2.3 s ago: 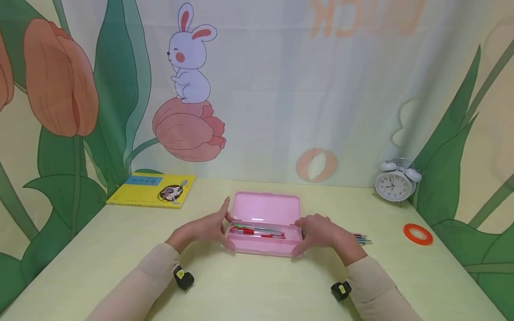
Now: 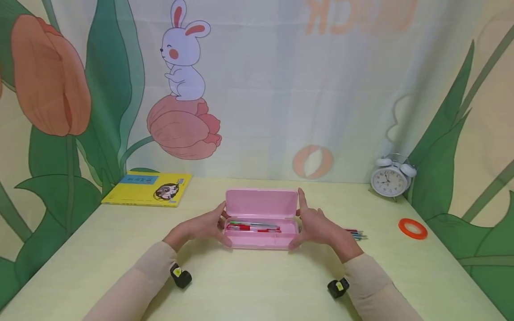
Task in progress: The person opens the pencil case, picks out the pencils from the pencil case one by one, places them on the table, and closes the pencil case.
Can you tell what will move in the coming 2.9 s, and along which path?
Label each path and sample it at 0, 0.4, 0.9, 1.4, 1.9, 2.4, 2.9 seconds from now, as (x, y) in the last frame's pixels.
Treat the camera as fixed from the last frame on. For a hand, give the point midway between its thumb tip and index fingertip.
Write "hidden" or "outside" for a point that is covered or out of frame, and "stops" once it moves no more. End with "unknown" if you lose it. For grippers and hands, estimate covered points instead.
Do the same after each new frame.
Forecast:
right hand: (291, 212) (288, 214) (286, 224) (287, 231) stops

